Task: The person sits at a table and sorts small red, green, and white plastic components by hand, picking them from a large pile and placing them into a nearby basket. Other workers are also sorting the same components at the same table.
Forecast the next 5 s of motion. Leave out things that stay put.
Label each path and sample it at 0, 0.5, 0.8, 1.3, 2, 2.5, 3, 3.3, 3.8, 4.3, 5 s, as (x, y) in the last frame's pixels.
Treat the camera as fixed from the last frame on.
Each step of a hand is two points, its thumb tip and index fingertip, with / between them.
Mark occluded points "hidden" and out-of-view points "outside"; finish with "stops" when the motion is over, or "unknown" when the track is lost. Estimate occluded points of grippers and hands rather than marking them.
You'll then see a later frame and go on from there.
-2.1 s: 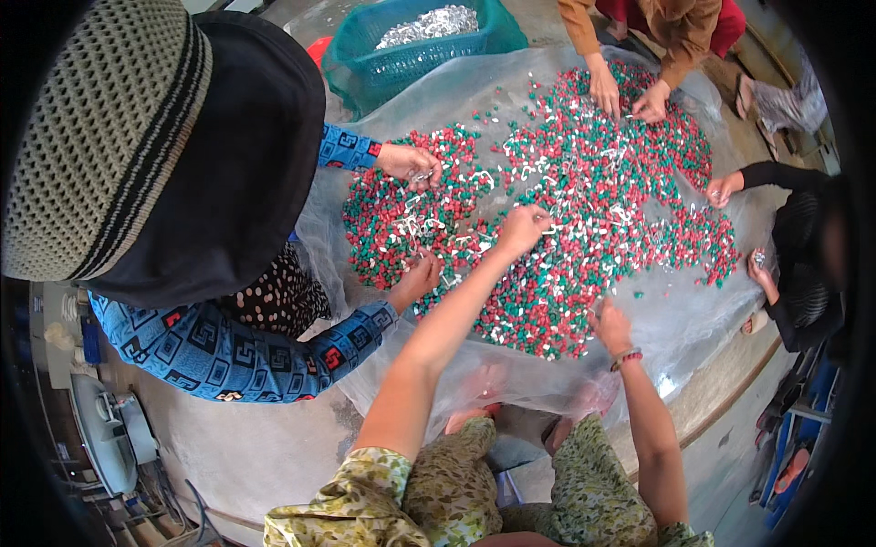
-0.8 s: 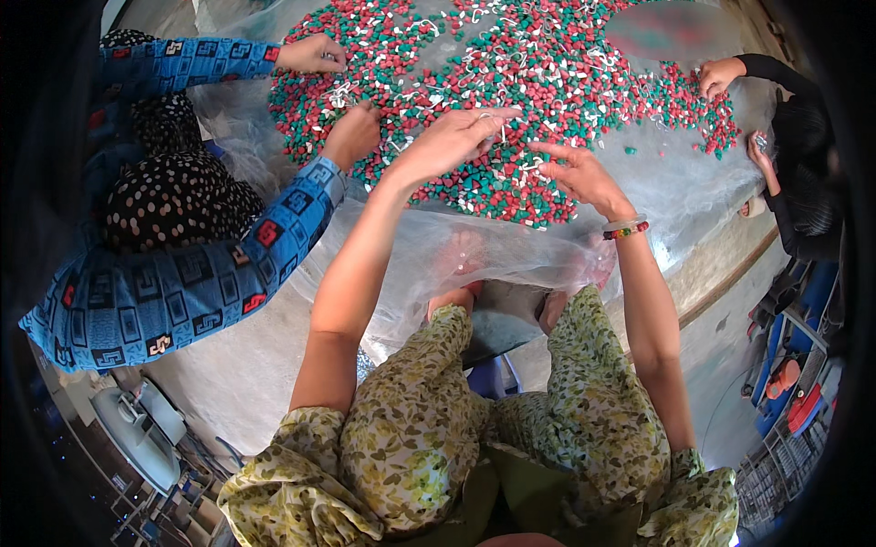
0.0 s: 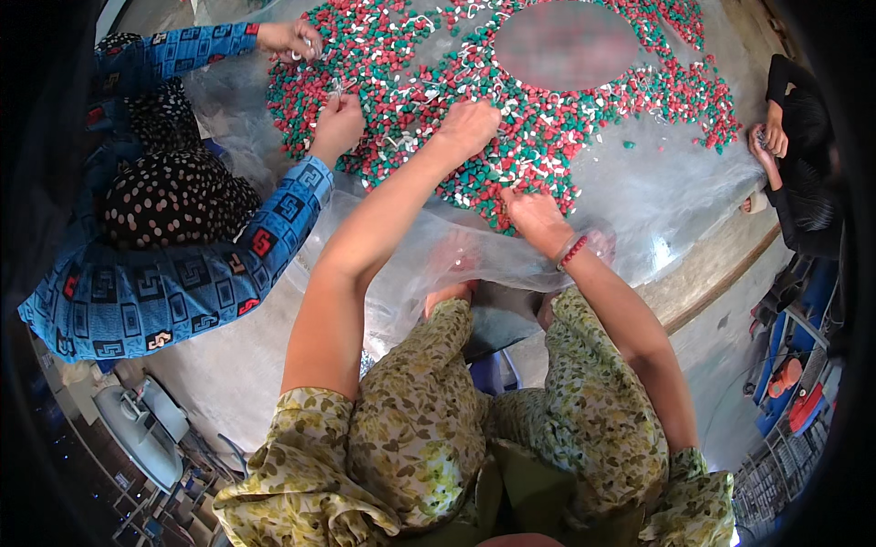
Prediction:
bunch of silver metal hooks: hidden hidden hidden hidden hidden hidden hidden (467, 130) (431, 145) (435, 141) (557, 161)
bunch of silver metal hooks: hidden (581, 180) (595, 193) (574, 175) (572, 174) (570, 173) (580, 158) (554, 166) stops
left hand: (491, 131)/(486, 123) (485, 102)/(497, 96) (510, 162)/(505, 158) (504, 147)/(498, 145) (490, 163)/(487, 156) (491, 139)/(481, 133) (492, 151)/(492, 138) (492, 145)/(482, 140) (444, 152)/(436, 145) (438, 100)/(437, 127) (462, 116)/(508, 118)
right hand: (514, 208)/(510, 196) (577, 147)/(577, 155) (595, 165)/(590, 186) (583, 145)/(565, 148) (543, 162)/(535, 148) (547, 146)/(548, 155) (575, 141)/(564, 136) (537, 148)/(523, 149) (541, 157)/(541, 161) (574, 128)/(543, 129) (566, 127)/(535, 114)

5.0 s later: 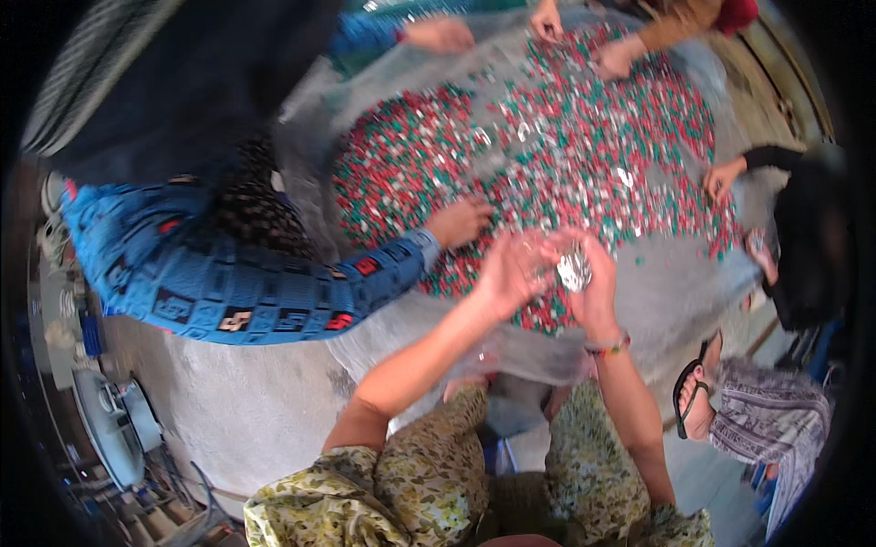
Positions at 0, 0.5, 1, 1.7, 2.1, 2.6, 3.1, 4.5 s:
bunch of silver metal hooks: (574, 269) (529, 201) hidden hidden hidden hidden hidden hidden
bunch of silver metal hooks: (574, 269) (529, 201) hidden hidden hidden hidden hidden hidden
left hand: (502, 226)/(539, 231) (513, 181)/(534, 172) (545, 154)/(550, 148) (488, 259)/(487, 256) (484, 260)/(494, 249) (501, 275)/(498, 261) (497, 241)/(511, 224) (501, 215)/(514, 211)
right hand: (583, 242)/(560, 230) (597, 267)/(598, 231) (595, 256)/(604, 226) (560, 277)/(559, 261) (540, 296)/(533, 272) (582, 254)/(581, 225) (549, 289)/(533, 266) (573, 266)/(572, 256)

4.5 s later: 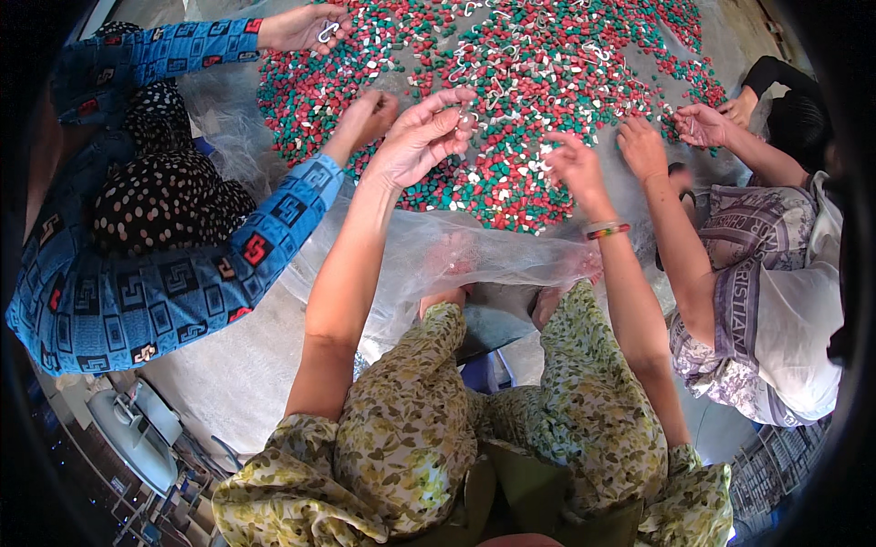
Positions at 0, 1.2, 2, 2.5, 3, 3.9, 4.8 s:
bunch of silver metal hooks: hidden hidden hidden (552, 173) (609, 179) hidden (523, 196)
left hand: (453, 108)/(470, 101) (448, 157)/(436, 148) (445, 151)/(438, 139) (440, 124)/(441, 136) (457, 169)/(457, 154) (443, 194)/(434, 176) (443, 165)/(433, 156)
right hand: (546, 158)/(544, 147) (552, 182)/(557, 172) (553, 187)/(561, 176) (563, 168)/(562, 167) (620, 164)/(604, 149) (509, 185)/(509, 170) (518, 168)/(509, 183)

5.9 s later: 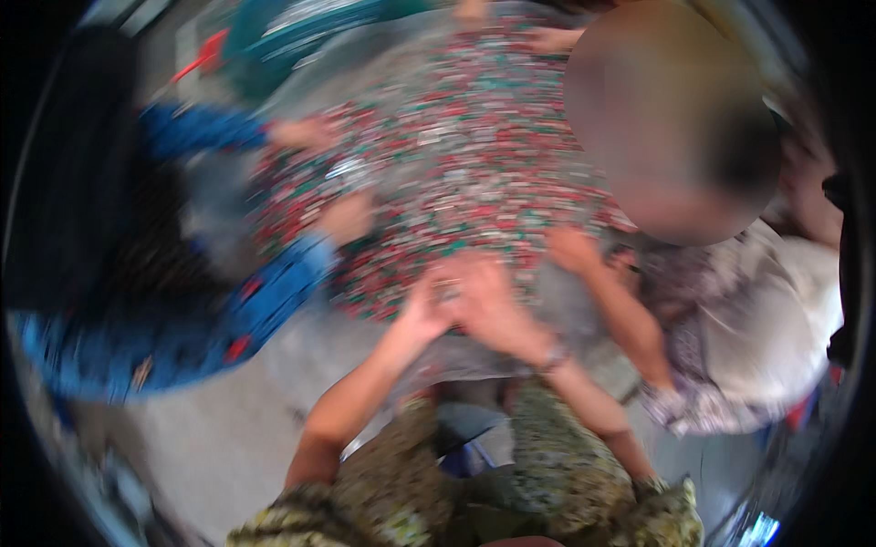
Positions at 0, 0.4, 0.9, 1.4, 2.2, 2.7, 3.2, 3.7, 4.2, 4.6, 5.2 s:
bunch of silver metal hooks: hidden hidden hidden hidden (429, 258) (420, 261) (432, 247) (446, 232) (428, 232) (414, 233) hidden
bunch of silver metal hooks: hidden hidden hidden hidden (491, 269) (507, 267) (514, 256) (517, 258) (520, 260) hidden hidden
left hand: (434, 273)/(449, 272) (306, 22)/(339, 8) (444, 224)/(450, 212) (448, 270)/(448, 259) (445, 271)/(433, 262) (430, 243)/(427, 261) (432, 266)/(437, 258) (448, 210)/(462, 220) (460, 239)/(450, 238) (414, 212)/(416, 223) (429, 267)/(427, 261)
right hand: (458, 304)/(442, 274) (509, 252)/(501, 226) (519, 252)/(518, 227) (495, 266)/(492, 247) (490, 271)/(485, 261) (508, 261)/(497, 254) (515, 248)/(506, 252) (490, 271)/(494, 260) (520, 247)/(518, 251) (505, 225)/(495, 220) (497, 244)/(497, 237)

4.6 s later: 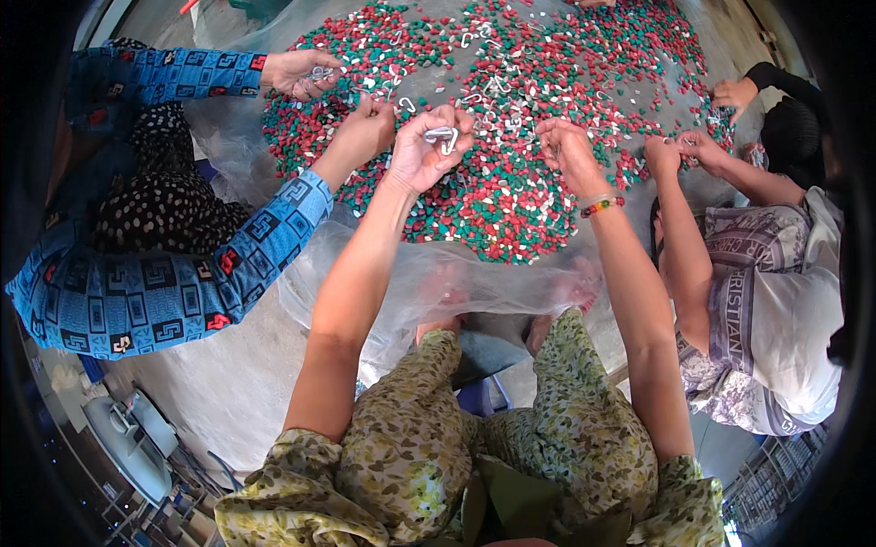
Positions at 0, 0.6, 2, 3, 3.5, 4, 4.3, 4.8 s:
bunch of silver metal hooks: (442, 138) hidden (453, 141) (492, 181) outside hidden hidden hidden
bunch of silver metal hooks: hidden hidden (578, 190) (492, 181) outside hidden hidden hidden
left hand: (443, 114)/(445, 127) (460, 179)/(457, 172) (456, 115)/(461, 126) (486, 143)/(514, 153) outside (486, 105)/(479, 80) (490, 188)/(499, 165) (470, 126)/(472, 110)
right hand: (549, 140)/(538, 132) (537, 160)/(538, 152) (554, 193)/(540, 188) (541, 165)/(523, 140) (555, 160)/(543, 129) (564, 168)/(560, 137) (542, 188)/(543, 150) (511, 150)/(505, 129)

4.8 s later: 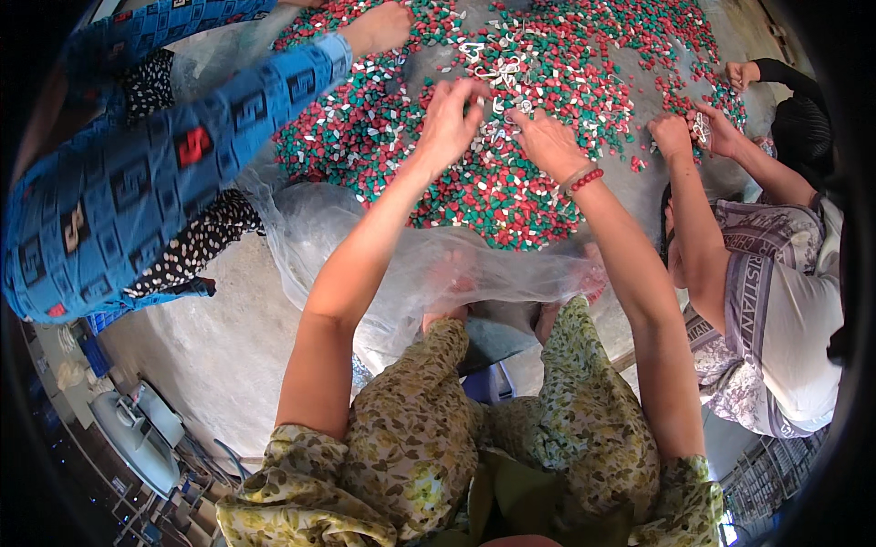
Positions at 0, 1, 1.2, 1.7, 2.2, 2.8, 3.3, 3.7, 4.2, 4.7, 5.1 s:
bunch of silver metal hooks: hidden hidden (550, 150) (543, 160) (556, 165) (570, 172) (570, 172) (578, 176) hidden hidden hidden
left hand: (478, 110)/(481, 94) (510, 103)/(507, 107) (504, 132)/(498, 127) (473, 136)/(473, 115) (482, 137)/(478, 119) (493, 92)/(483, 101) (481, 124)/(488, 121) (471, 136)/(473, 125) (476, 140)/(472, 133) (455, 133)/(440, 133) (477, 125)/(466, 128)
right hand: (520, 135)/(513, 112) (556, 150)/(554, 148) (550, 158)/(548, 159) (551, 151)/(545, 149) (562, 149)/(551, 146) (566, 148)/(547, 139) (567, 149)/(550, 129) (573, 142)/(562, 133) (529, 118)/(527, 98) (530, 150)/(527, 156) (566, 138)/(549, 123)

